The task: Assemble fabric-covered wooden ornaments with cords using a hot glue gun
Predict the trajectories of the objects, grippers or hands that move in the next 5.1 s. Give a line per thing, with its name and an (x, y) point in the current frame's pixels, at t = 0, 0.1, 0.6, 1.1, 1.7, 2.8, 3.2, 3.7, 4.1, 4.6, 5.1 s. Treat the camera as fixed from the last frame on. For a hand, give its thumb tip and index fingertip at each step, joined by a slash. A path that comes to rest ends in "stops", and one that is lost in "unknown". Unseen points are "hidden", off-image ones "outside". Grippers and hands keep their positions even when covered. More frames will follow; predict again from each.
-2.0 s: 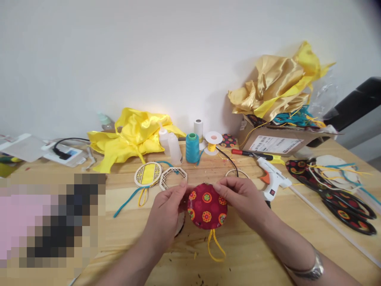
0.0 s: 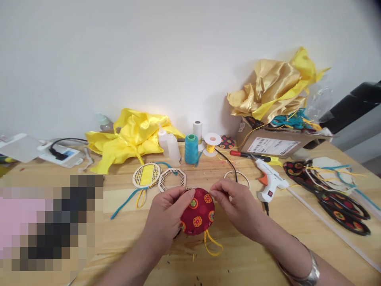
red floral fabric ornament with wooden frame and yellow loop: (198, 211) (197, 211) (199, 215) (207, 199) (209, 194) (210, 195) (211, 193) (208, 196) (212, 214) (208, 218) (205, 222)
left hand: (197, 189)/(198, 195) (197, 189)/(198, 194) (201, 193)/(202, 200) (199, 188)/(202, 190) (195, 187)/(202, 194) (199, 196)/(203, 189) (199, 194)/(201, 186) (199, 191)/(201, 187) (209, 201)/(212, 193) (207, 200)/(210, 199) (207, 204)/(209, 205)
right hand: (212, 191)/(212, 200) (214, 187)/(215, 196) (206, 198)/(203, 195) (212, 184)/(210, 188) (216, 180)/(217, 184) (217, 182)/(217, 187) (218, 178)/(218, 185) (216, 177)/(211, 176) (209, 190)/(210, 195) (213, 196)/(206, 196) (212, 204)/(205, 200)

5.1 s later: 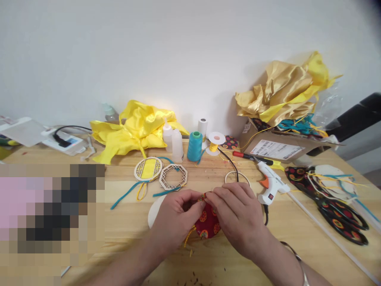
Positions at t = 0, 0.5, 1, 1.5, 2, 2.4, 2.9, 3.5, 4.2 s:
red floral fabric ornament with wooden frame and yellow loop: (207, 219) (205, 218) (206, 219) (210, 209) (210, 223) (213, 227) (215, 222) (216, 217) (216, 218)
left hand: (209, 201)/(211, 203) (208, 201)/(213, 200) (208, 201)/(213, 201) (206, 194)/(209, 194) (210, 199)/(210, 204) (211, 203)/(212, 208) (210, 201)/(210, 208) (194, 185)/(193, 208) (195, 184)/(196, 199)
right hand: (214, 201)/(207, 197) (212, 203)/(205, 197) (211, 201)/(206, 197) (218, 185)/(212, 182) (211, 198)/(209, 207) (212, 199)/(212, 211) (215, 196)/(215, 207) (216, 193)/(213, 203) (215, 193)/(213, 202)

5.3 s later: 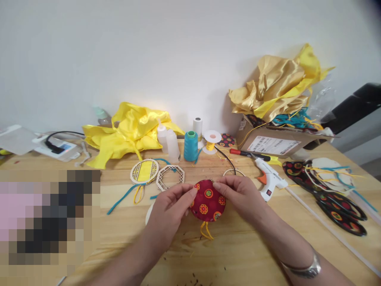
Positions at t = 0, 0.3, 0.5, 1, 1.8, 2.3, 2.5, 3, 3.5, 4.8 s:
red floral fabric ornament with wooden frame and yellow loop: (208, 201) (206, 209) (205, 208) (208, 213) (204, 189) (226, 171) (226, 183) (235, 211) (231, 221) (195, 220)
plain round wooden disc: (150, 214) (150, 214) (150, 214) (150, 214) (150, 214) (150, 214) (150, 214) (163, 219) (191, 229) hidden
left hand: (199, 190)/(201, 189) (201, 193)/(203, 193) (200, 192)/(203, 192) (203, 195)/(205, 196) (193, 184)/(193, 186) (180, 177)/(178, 166) (173, 215)/(166, 189) (161, 236)/(151, 201) (183, 245)/(180, 207) (182, 229)/(182, 227)
right hand: (212, 184)/(210, 193) (212, 187)/(216, 204) (211, 183)/(210, 196) (212, 184)/(218, 202) (219, 174)/(219, 190) (237, 167)/(234, 172) (236, 173)/(230, 176) (246, 199)/(241, 194) (239, 209)/(235, 210) (218, 229)/(206, 235)

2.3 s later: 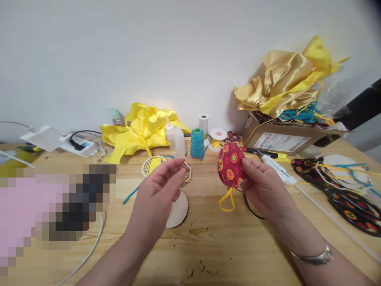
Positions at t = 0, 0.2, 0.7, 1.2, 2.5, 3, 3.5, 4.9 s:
red floral fabric ornament with wooden frame and yellow loop: (231, 165) (231, 177) (240, 204) (236, 214) (201, 212) (203, 258) (181, 258) (157, 217)
plain round wooden disc: (177, 210) (177, 210) (172, 210) (198, 220) hidden (206, 211) stops
teal tassel cord: (167, 189) (167, 189) (167, 189) (167, 189) (167, 189) (167, 189) (167, 189) (197, 261)
left hand: (188, 169)/(185, 160) (182, 204)/(174, 181) (170, 224)/(161, 193) (190, 234)/(187, 199) (190, 217)/(190, 216) (166, 209)/(177, 200) (186, 238)/(193, 243) (171, 207)/(185, 195)
right hand: (242, 161)/(239, 166) (240, 166)/(234, 169) (250, 190)/(245, 187) (243, 201)/(241, 202) (223, 218)/(212, 225) (224, 248)/(225, 264) (206, 199)/(205, 207) (215, 232)/(215, 238)

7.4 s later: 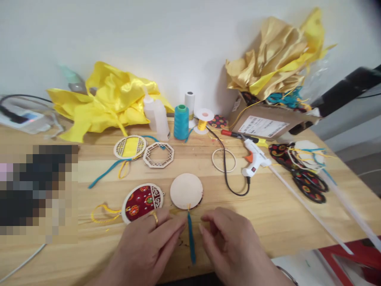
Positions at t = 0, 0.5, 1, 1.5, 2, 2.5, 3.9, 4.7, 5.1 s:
white hot glue gun: (255, 156) (255, 156) (257, 157) (287, 148) (301, 138) (232, 188) (224, 193) stops
left hand: (180, 227)/(191, 222) (180, 229)/(190, 222) (182, 230)/(192, 225) (182, 230)/(192, 225) (182, 226)/(192, 224) (185, 226)/(192, 218) (187, 224)/(192, 213) (150, 214)/(152, 193) (147, 221)/(139, 183)
right hand: (211, 226)/(206, 227) (279, 160)/(276, 162) (251, 158)/(258, 177) (278, 158)/(276, 166) (281, 157)/(281, 152) (231, 196)/(227, 193) (218, 206)/(229, 203) (221, 201)/(224, 198) (219, 203)/(225, 203)

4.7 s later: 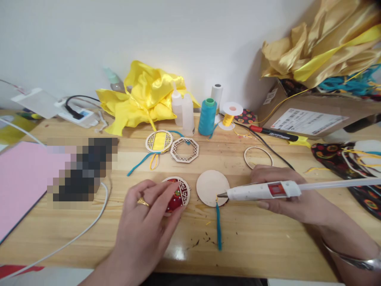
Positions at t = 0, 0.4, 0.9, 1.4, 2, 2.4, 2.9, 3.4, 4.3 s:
red floral fabric ornament with wooden frame and yellow loop: (175, 195) (172, 196) (173, 198) (189, 195) (186, 183) stops
left hand: (178, 205)/(180, 186) (174, 210)/(167, 174) (175, 210)/(167, 172) (191, 208)/(179, 168) (190, 195)/(180, 164) (209, 216)/(217, 213) (217, 217)/(218, 207) stops
right hand: (255, 203)/(257, 199) (251, 205)/(258, 205) (251, 205)/(260, 205) (250, 205)/(261, 204) (251, 205)/(262, 205) (250, 206)/(262, 205) (250, 206)/(261, 205) (250, 207)/(262, 206) (252, 205)/(264, 205)

